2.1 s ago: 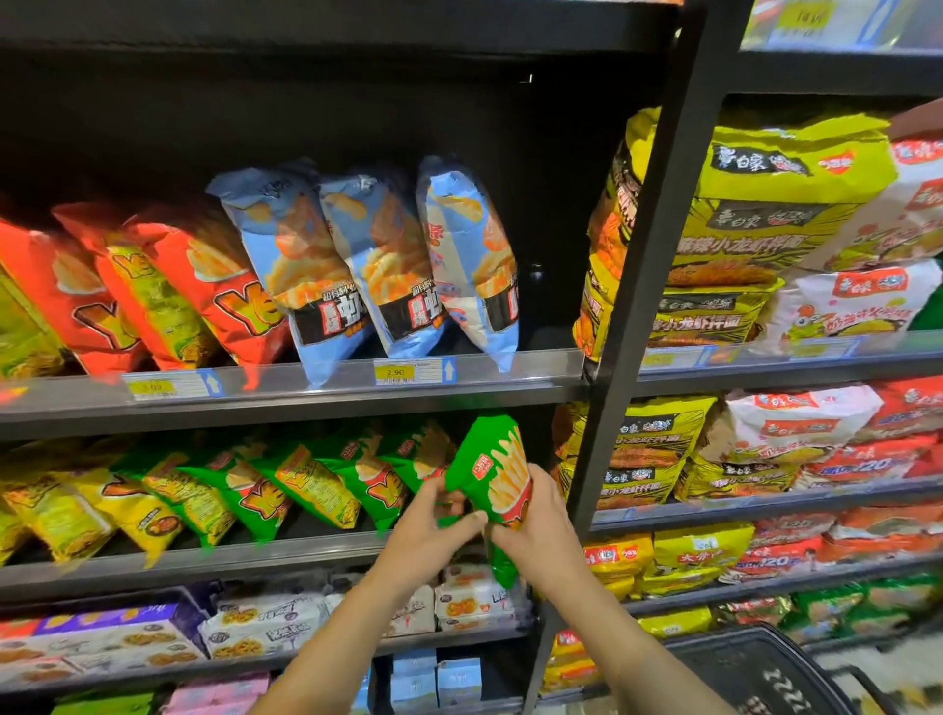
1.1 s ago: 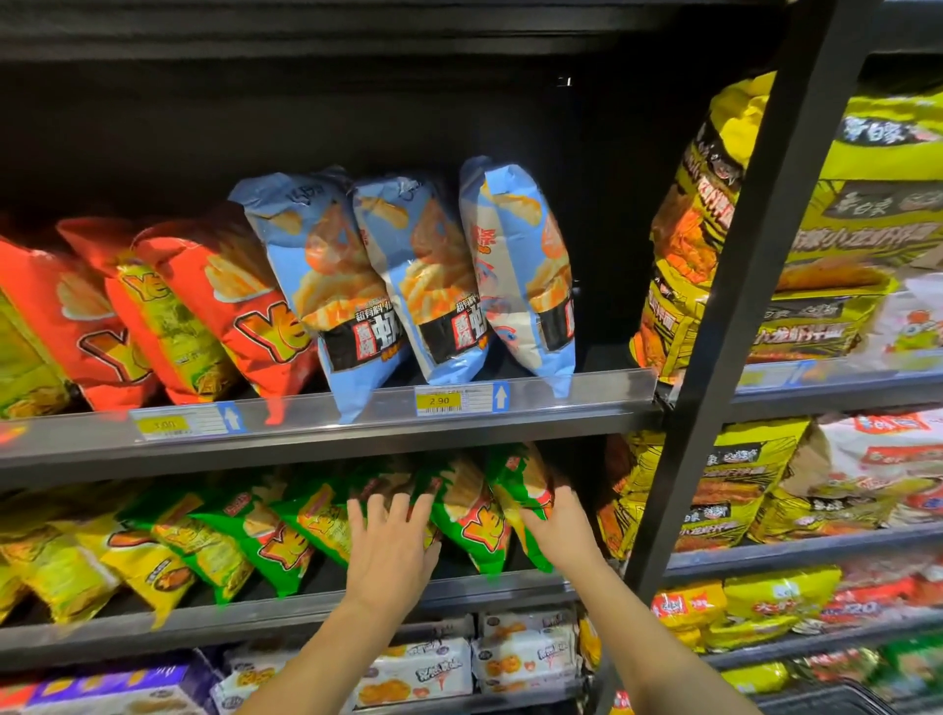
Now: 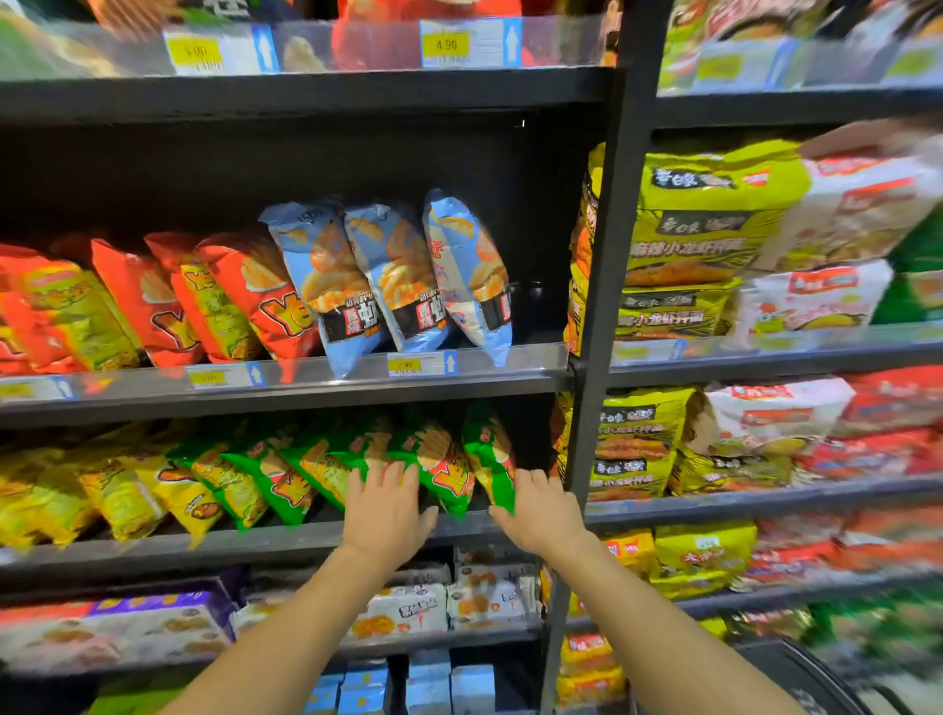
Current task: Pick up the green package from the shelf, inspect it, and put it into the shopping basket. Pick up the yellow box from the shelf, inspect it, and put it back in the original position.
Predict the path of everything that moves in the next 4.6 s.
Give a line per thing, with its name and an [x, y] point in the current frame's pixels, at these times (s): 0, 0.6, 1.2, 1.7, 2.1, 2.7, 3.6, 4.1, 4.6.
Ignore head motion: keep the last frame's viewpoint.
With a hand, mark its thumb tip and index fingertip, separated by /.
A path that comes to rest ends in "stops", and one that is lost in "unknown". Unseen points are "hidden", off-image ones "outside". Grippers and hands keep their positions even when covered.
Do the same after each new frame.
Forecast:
left hand: [438, 501]/[412, 458] [574, 623]/[540, 546] outside outside outside outside outside outside outside
right hand: [491, 503]/[518, 475] [631, 633]/[674, 574] outside outside outside outside outside outside outside

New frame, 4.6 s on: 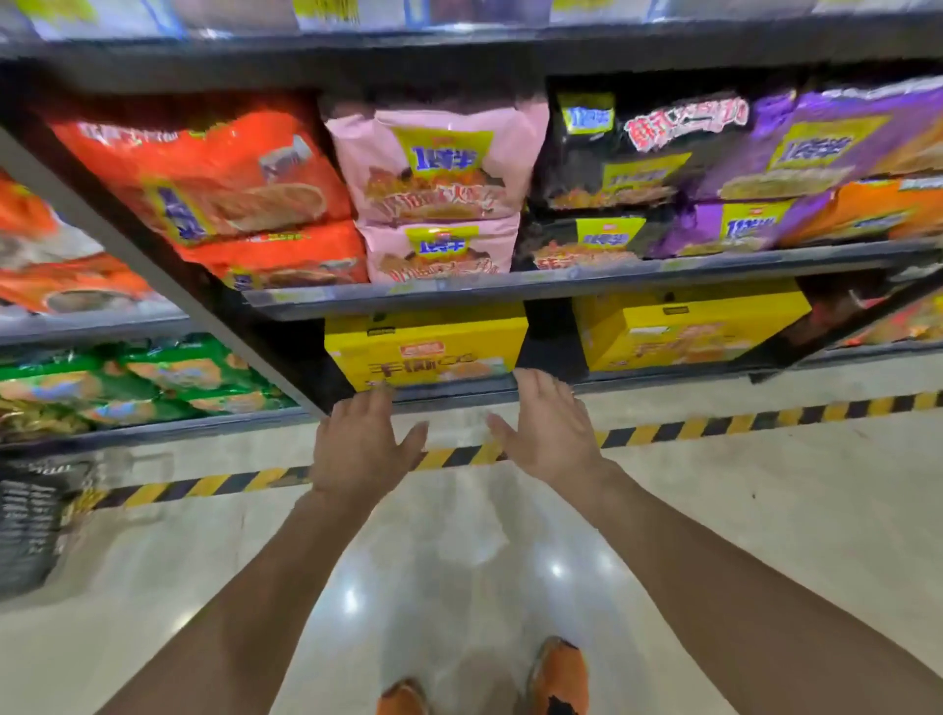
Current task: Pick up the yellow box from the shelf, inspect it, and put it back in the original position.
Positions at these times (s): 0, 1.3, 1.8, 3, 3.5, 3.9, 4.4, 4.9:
yellow bread box: [427, 345] [425, 341] [435, 382] [468, 547] [468, 546] [474, 548] [476, 555] [470, 555]
left hand: [425, 421]/[388, 388] [361, 349]/[342, 339] [368, 397]/[350, 386] [404, 593]/[379, 573] [383, 586]/[376, 565] [404, 603]/[389, 594] [418, 613]/[411, 607] [401, 603]/[355, 570]
right hand: [489, 409]/[518, 372] [486, 341]/[512, 322] [500, 388]/[523, 370] [539, 564]/[563, 545] [532, 581]/[562, 552] [519, 564]/[568, 538] [538, 563]/[561, 521] [504, 571]/[539, 523]

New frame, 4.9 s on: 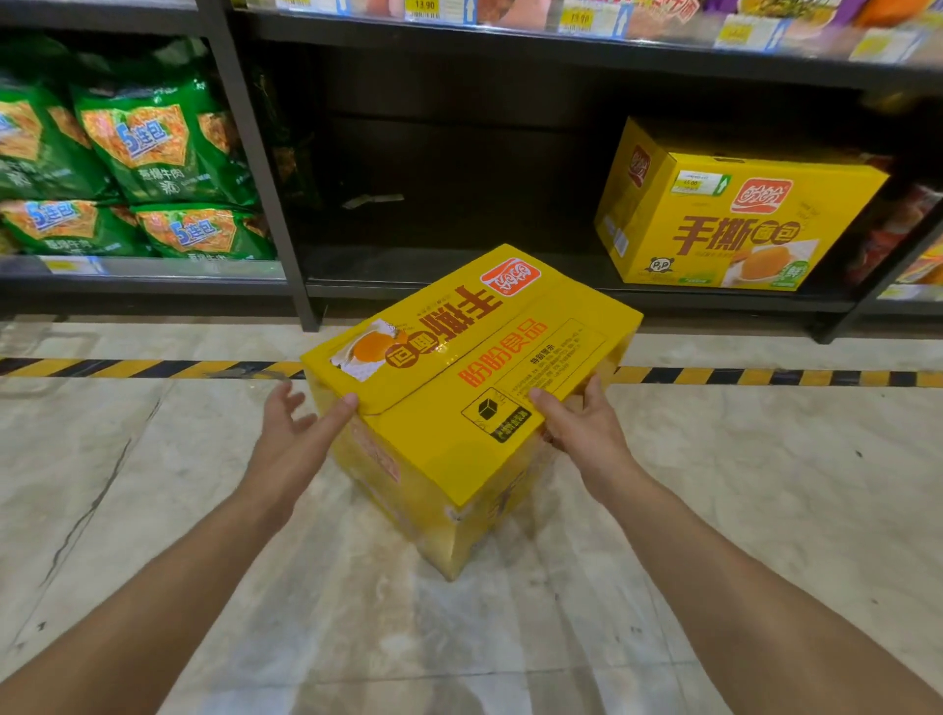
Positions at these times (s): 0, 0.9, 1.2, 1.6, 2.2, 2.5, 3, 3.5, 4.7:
yellow bread box: [469, 398] [487, 406] [488, 405] [508, 410] [528, 410] [512, 409] [500, 413] [503, 405] [523, 400]
left hand: [353, 388]/[291, 374] [372, 406]/[363, 432] [387, 403]/[408, 396] [442, 418]/[416, 410] [521, 433]/[467, 413] [443, 386]/[370, 376] [378, 365]/[332, 350] [385, 418]/[367, 402] [414, 495]/[385, 451]
right hand: [524, 383]/[573, 366] [560, 442]/[569, 375] [551, 415]/[577, 382] [575, 404]/[609, 364] [600, 432]/[638, 424] [623, 413]/[631, 392] [628, 441]/[621, 444] [677, 387]/[654, 402] [669, 363]/[678, 380]

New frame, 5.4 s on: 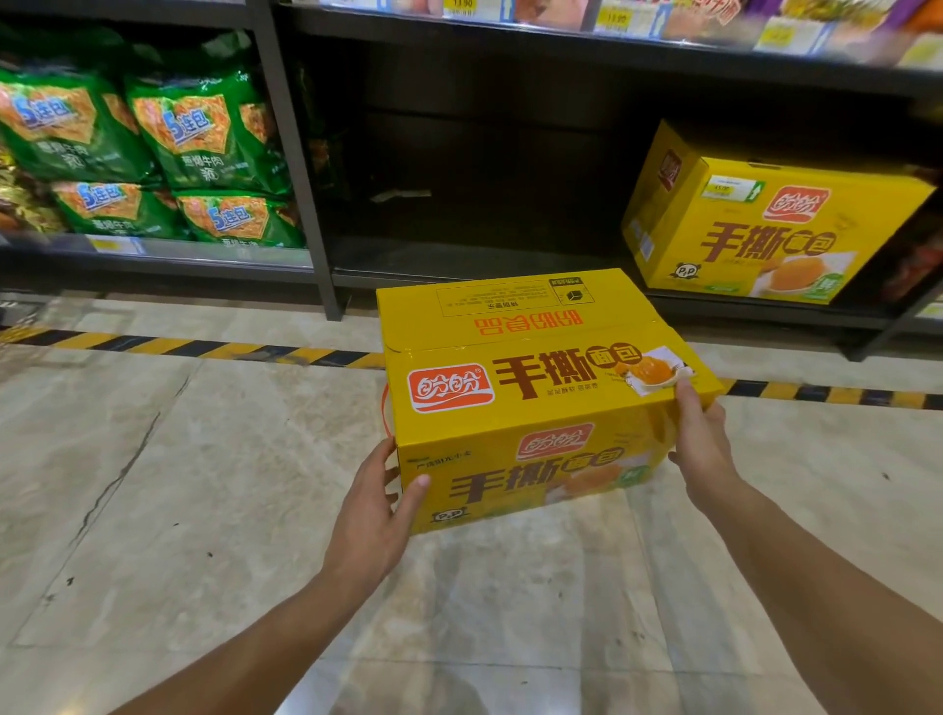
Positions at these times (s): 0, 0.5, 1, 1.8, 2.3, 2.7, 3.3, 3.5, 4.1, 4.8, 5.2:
yellow bread box: [541, 398] [523, 402] [530, 389] [529, 314] [524, 350] [523, 333] [509, 433] [511, 446] [519, 457] [480, 280] [474, 157]
left hand: [426, 466]/[400, 432] [408, 468]/[374, 449] [401, 429]/[395, 418] [408, 306]/[403, 306] [397, 309]/[390, 327] [384, 333]/[379, 332] [365, 498]/[368, 476] [370, 530]/[368, 521] [374, 458]/[361, 445] [351, 283]/[341, 282] [356, 181]/[349, 184]
right hand: [689, 372]/[696, 387] [618, 484]/[652, 461] [634, 449]/[641, 446] [651, 326]/[650, 324] [653, 333]/[650, 339] [654, 355]/[656, 355] [624, 515]/[655, 482] [620, 543]/[650, 502] [671, 467]/[668, 454] [630, 312]/[633, 317] [607, 192]/[613, 207]

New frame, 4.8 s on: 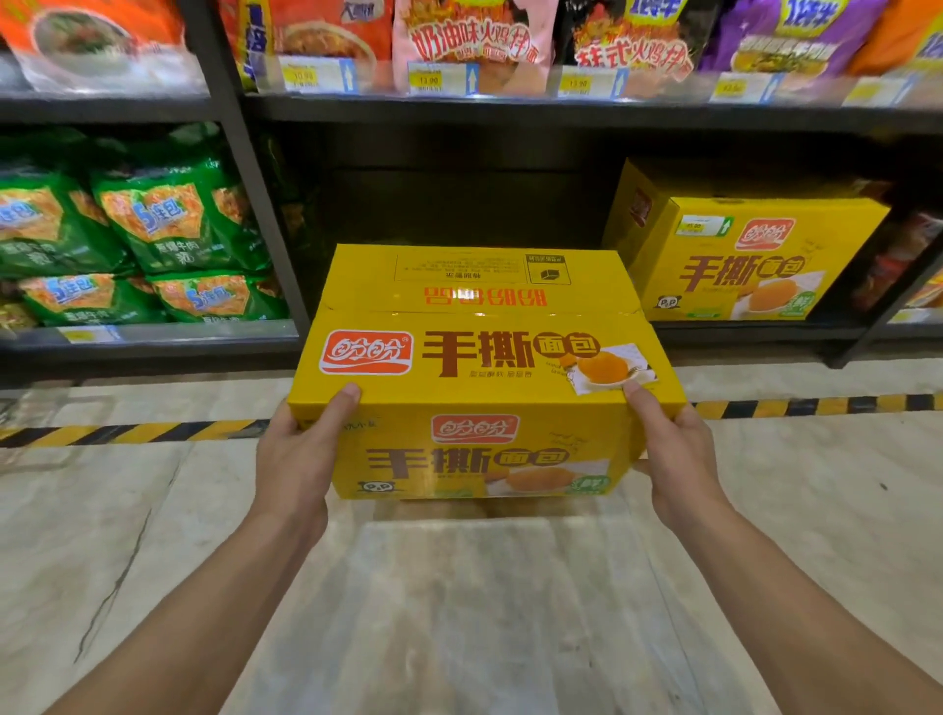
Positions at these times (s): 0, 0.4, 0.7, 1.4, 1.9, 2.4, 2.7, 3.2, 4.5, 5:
yellow bread box: [482, 376] [467, 296] [472, 256] [468, 263] [465, 253] [464, 252] [450, 249] stops
left hand: [347, 382]/[336, 377] [341, 270]/[333, 271] [372, 220]/[363, 230] [413, 277]/[371, 259] [412, 267]/[370, 249] [415, 298]/[386, 289] [473, 316]/[447, 294] [601, 295]/[576, 265] [731, 303]/[696, 265] [728, 231]/[670, 222]
right hand: [628, 378]/[631, 380] [592, 261]/[597, 271] [585, 206]/[590, 225] [548, 273]/[581, 251] [540, 258]/[573, 239] [528, 278]/[564, 263] [545, 301]/[579, 280] [661, 300]/[696, 274] [781, 298]/[795, 273] [834, 233]/[856, 230]

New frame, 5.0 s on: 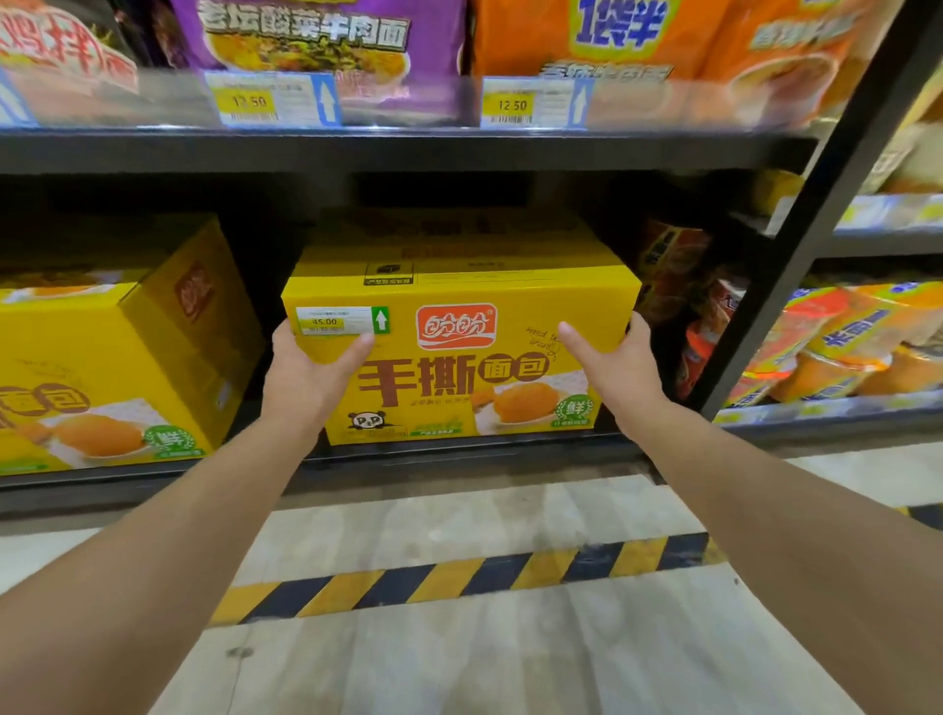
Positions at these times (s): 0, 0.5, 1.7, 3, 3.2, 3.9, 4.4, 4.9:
yellow bread box with price sticker: [460, 332] [462, 351] [486, 581] [480, 676] [483, 708] outside outside outside
left hand: [374, 331]/[313, 313] [343, 342]/[325, 335] outside outside outside outside outside outside
right hand: [563, 325]/[620, 310] [585, 329]/[610, 334] [757, 699]/[750, 636] outside outside outside/[593, 701] outside outside

